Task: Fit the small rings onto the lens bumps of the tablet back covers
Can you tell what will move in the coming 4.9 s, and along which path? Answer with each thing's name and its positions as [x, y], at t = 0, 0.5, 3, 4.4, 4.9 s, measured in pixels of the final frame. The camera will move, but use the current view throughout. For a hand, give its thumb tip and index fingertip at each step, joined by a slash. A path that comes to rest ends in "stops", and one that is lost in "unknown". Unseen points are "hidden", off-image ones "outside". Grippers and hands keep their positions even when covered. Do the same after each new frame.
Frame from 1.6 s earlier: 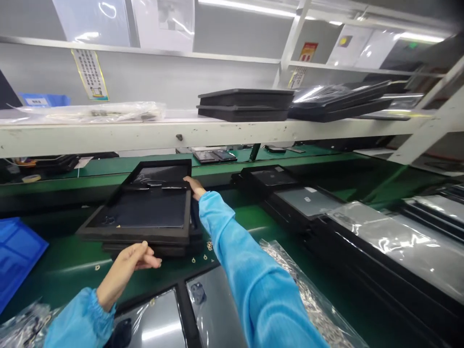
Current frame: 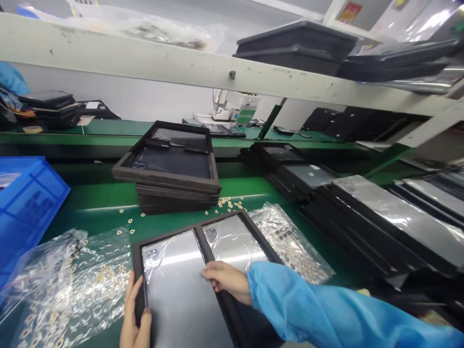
clear plastic bag of small rings: [47, 288] [47, 288] [47, 288] [58, 294] [54, 291]
left hand: [144, 303]/[142, 277] [146, 319]/[138, 292] [29, 341]/[38, 322] [59, 271]/[56, 274] unknown
right hand: [199, 272]/[203, 277] [203, 266]/[196, 268] [180, 191]/[186, 164] [160, 244]/[157, 241] [156, 244]/[154, 248]

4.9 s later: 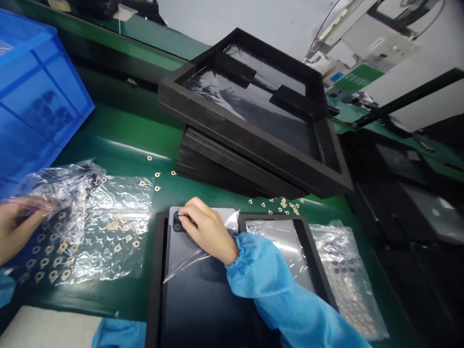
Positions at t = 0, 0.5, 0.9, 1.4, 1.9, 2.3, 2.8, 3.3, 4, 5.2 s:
small black ring: hidden hidden hidden [205, 201] [205, 205] [200, 207] [194, 209] [189, 212] [192, 219] [194, 216]
right hand: [182, 216]/[179, 219] [187, 211]/[183, 216] [183, 215]/[178, 221] [209, 200]/[209, 201] [208, 202]/[207, 199] [208, 208]/[203, 204] [202, 214]/[202, 217] [201, 220]/[187, 213] [196, 219]/[189, 220] [196, 217]/[194, 220]

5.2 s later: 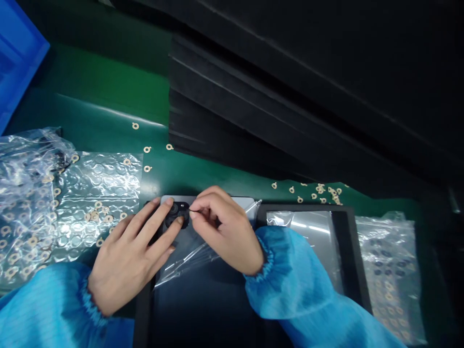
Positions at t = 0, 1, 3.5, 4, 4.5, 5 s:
small black ring: [191, 211] [205, 211] hidden hidden hidden hidden
left hand: [169, 239]/[182, 217] [167, 245]/[183, 225] [111, 241]/[117, 244] [154, 241]/[155, 234] [167, 225]/[174, 224] [156, 234]/[175, 227]
right hand: [194, 211]/[190, 217] [204, 218]/[204, 210] [197, 218]/[196, 224] [195, 221]/[193, 228] [195, 219]/[195, 223] [198, 216]/[196, 216]

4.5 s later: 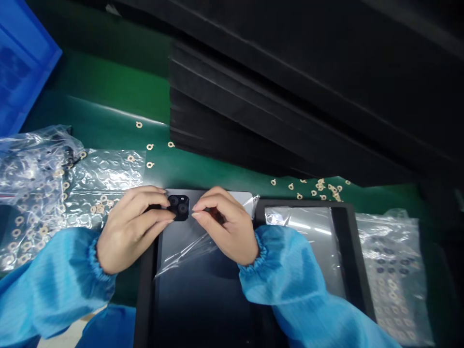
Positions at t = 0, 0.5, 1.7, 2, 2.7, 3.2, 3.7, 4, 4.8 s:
small black ring: hidden hidden [182, 214] [181, 216] [173, 215] [179, 213] [185, 210] [189, 209] hidden
left hand: [167, 217]/[174, 215] [157, 226]/[175, 219] [162, 233]/[172, 219] [164, 234]/[172, 220] [164, 235]/[172, 219] [163, 235]/[172, 218] [164, 235]/[172, 218] [164, 236]/[173, 218] [70, 263]/[77, 244]
right hand: [194, 210]/[193, 214] [197, 208]/[195, 207] [190, 216]/[182, 211] [187, 216]/[179, 218] [181, 212]/[173, 219] [182, 211]/[174, 220] [180, 212]/[174, 222] [195, 210]/[192, 211] [184, 171]/[181, 177]

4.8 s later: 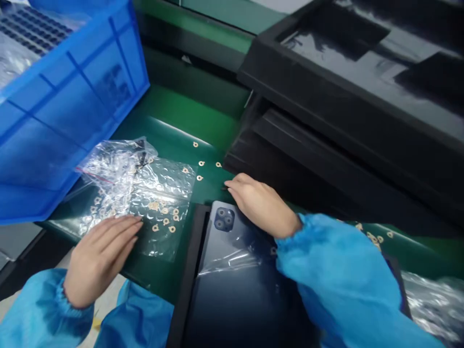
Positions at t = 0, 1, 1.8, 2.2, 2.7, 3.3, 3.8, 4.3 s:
small adhesive lens ring: hidden hidden hidden hidden hidden hidden [170, 285] [195, 281]
left hand: [133, 240]/[144, 227] [124, 199]/[111, 208] [106, 201]/[95, 210] [141, 228]/[145, 200] [137, 240]/[138, 205] [139, 240]/[138, 205] [167, 278]/[168, 288] [190, 275]/[191, 292]
right hand: [234, 187]/[227, 191] [132, 267]/[129, 228] [153, 261]/[146, 231] [153, 224]/[150, 207] [141, 225]/[141, 229] [138, 227]/[132, 228] [170, 284]/[164, 291] [202, 281]/[196, 291]

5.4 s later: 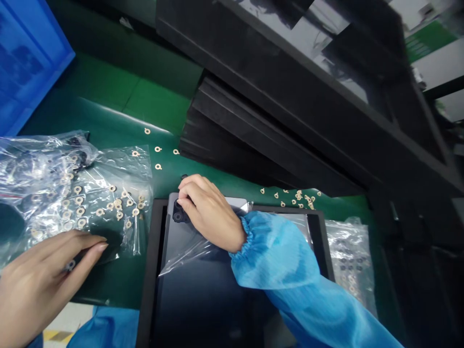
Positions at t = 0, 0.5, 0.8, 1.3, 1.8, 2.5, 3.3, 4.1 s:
small adhesive lens ring: hidden hidden hidden hidden hidden [71, 288] [136, 325] [187, 207]
right hand: [181, 198]/[181, 205] [175, 196]/[172, 196] [174, 201]/[174, 199] [84, 266]/[89, 273] [84, 262]/[86, 260] [76, 290]/[69, 298] [135, 331]/[137, 336] [193, 204]/[189, 210]

